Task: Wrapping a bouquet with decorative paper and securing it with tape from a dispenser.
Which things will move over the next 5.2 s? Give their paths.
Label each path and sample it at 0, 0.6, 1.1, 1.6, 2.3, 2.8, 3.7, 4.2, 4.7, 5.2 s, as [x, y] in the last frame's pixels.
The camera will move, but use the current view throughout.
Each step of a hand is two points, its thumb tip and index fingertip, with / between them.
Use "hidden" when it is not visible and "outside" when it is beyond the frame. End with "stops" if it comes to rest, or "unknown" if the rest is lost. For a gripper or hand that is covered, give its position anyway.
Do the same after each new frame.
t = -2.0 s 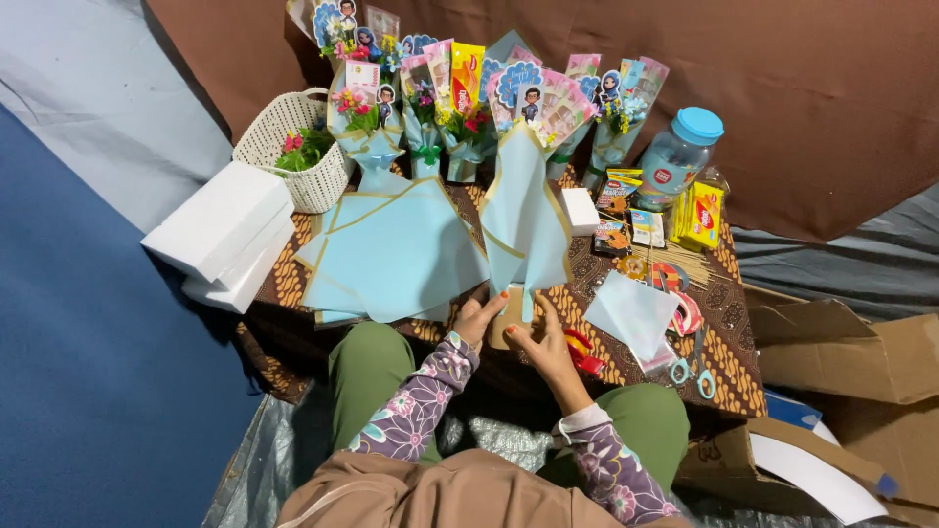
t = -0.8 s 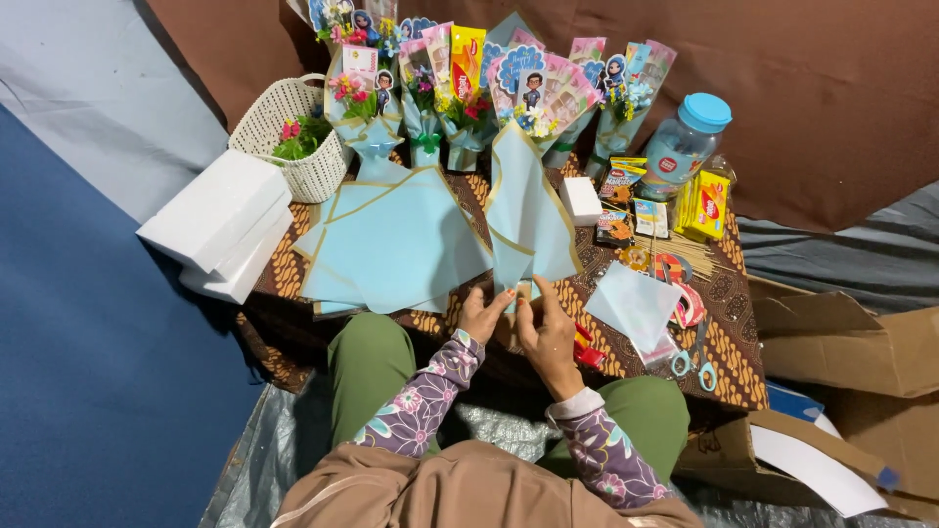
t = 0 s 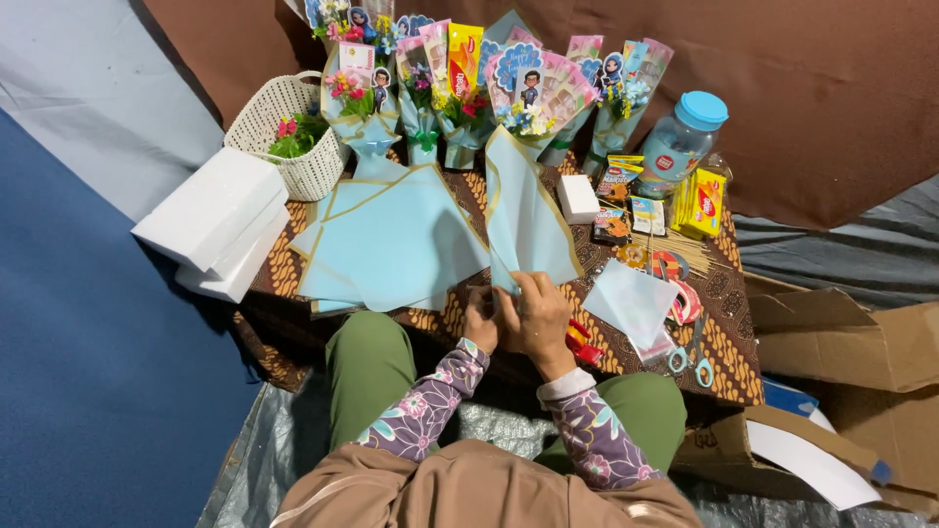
light blue gold-edged paper bouquet wrap with cardboard base: [524, 235] [526, 245] [565, 290] [565, 298] [569, 302] [568, 287] [542, 270] [520, 243] [520, 255] [519, 267]
left hand: [511, 300]/[501, 291] [510, 297]/[505, 293] [508, 325]/[524, 325] [523, 327]/[523, 317] [523, 330]/[521, 305] [516, 319]/[513, 297] [507, 316]/[512, 299] [486, 312]/[481, 300] [495, 311]/[486, 329] [499, 317]/[483, 342]
right hand: [499, 290]/[509, 277] [482, 292]/[469, 278] [537, 274]/[522, 262] [543, 284]/[530, 270] [524, 289]/[537, 281] [519, 285]/[522, 273] [541, 239]/[548, 208] [575, 309]/[574, 299] [531, 344]/[542, 326] [523, 363]/[532, 348]

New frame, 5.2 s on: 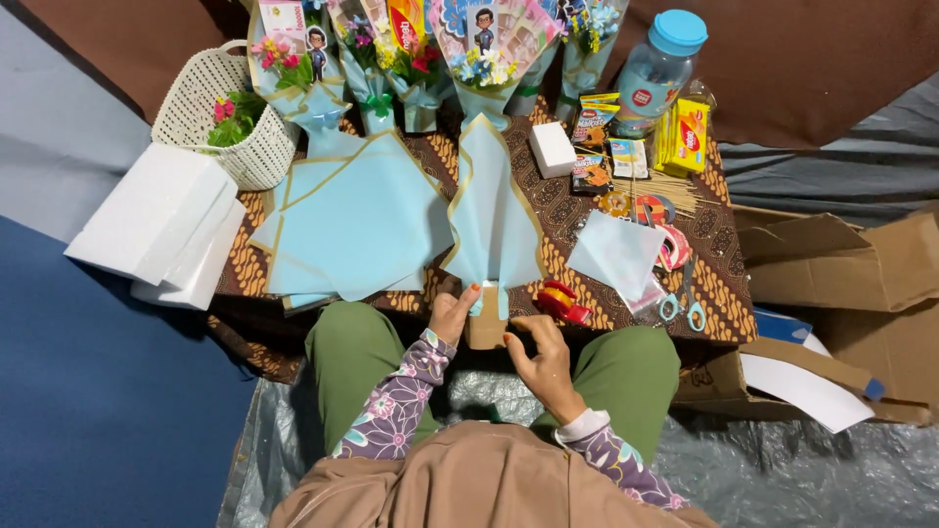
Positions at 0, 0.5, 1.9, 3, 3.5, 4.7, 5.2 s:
light blue gold-edged paper bouquet wrap with cardboard base: [490, 233] [490, 218] [501, 224] [511, 224] [484, 229] [586, 210] [587, 209]
left hand: [476, 289]/[462, 317] [482, 290]/[463, 268] [489, 310]/[478, 272] [493, 294]/[482, 277] [477, 280]/[472, 284] [571, 258]/[575, 256] [573, 256]/[574, 256]
right hand: [503, 336]/[511, 320] [487, 287]/[483, 276] [489, 289]/[512, 289] [489, 290]/[522, 269] [520, 287]/[541, 276] [573, 317]/[580, 319] [613, 332]/[615, 341]

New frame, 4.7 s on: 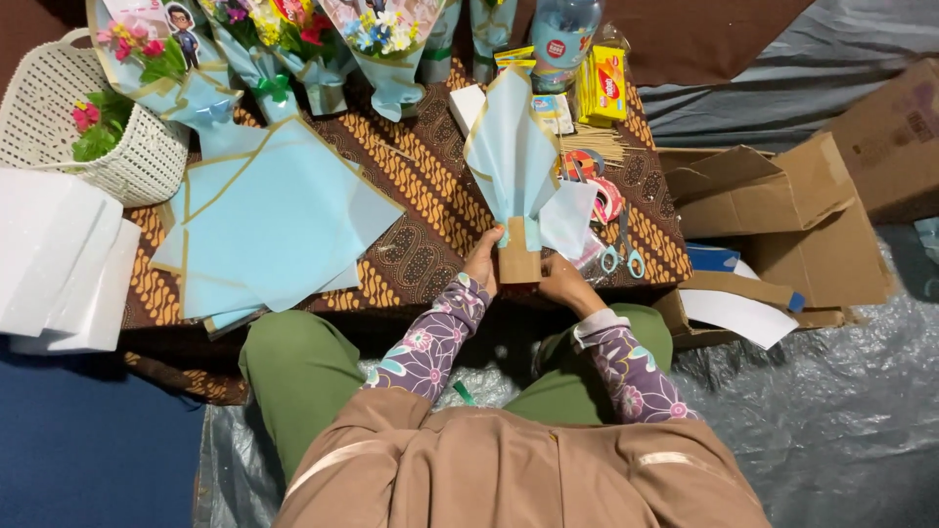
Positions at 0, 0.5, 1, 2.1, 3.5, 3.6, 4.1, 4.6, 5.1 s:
light blue gold-edged paper bouquet wrap with cardboard base: [515, 176] [516, 174] [520, 174] [525, 205] [512, 201] [512, 201] [510, 194] [496, 189] [490, 178]
left hand: [508, 228]/[512, 224] [510, 225]/[512, 225] [510, 226]/[509, 223] [519, 278]/[510, 264] [501, 281]/[475, 239] [484, 267]/[476, 241] [481, 252]/[472, 240] [487, 257]/[467, 241] [483, 265]/[451, 241]
right hand: [521, 285]/[529, 285] [562, 293]/[565, 302] [537, 294]/[552, 306] [526, 279]/[522, 275] [490, 269]/[509, 280] [490, 270]/[509, 281] [497, 272]/[502, 276] [490, 271]/[497, 274] [492, 271]/[492, 269]

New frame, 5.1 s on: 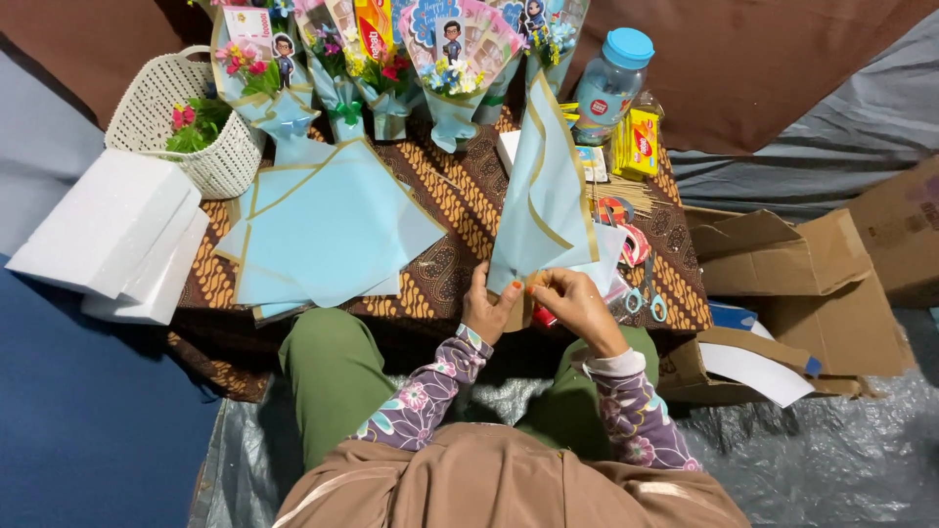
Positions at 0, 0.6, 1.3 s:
light blue gold-edged paper bouquet wrap with cardboard base: [538, 210] [525, 203] [508, 223]
left hand: [524, 287]/[494, 263] [510, 278]/[480, 248] [485, 279]/[486, 268]
right hand: [532, 293]/[531, 292] [515, 289]/[530, 287] [491, 292]/[509, 302]

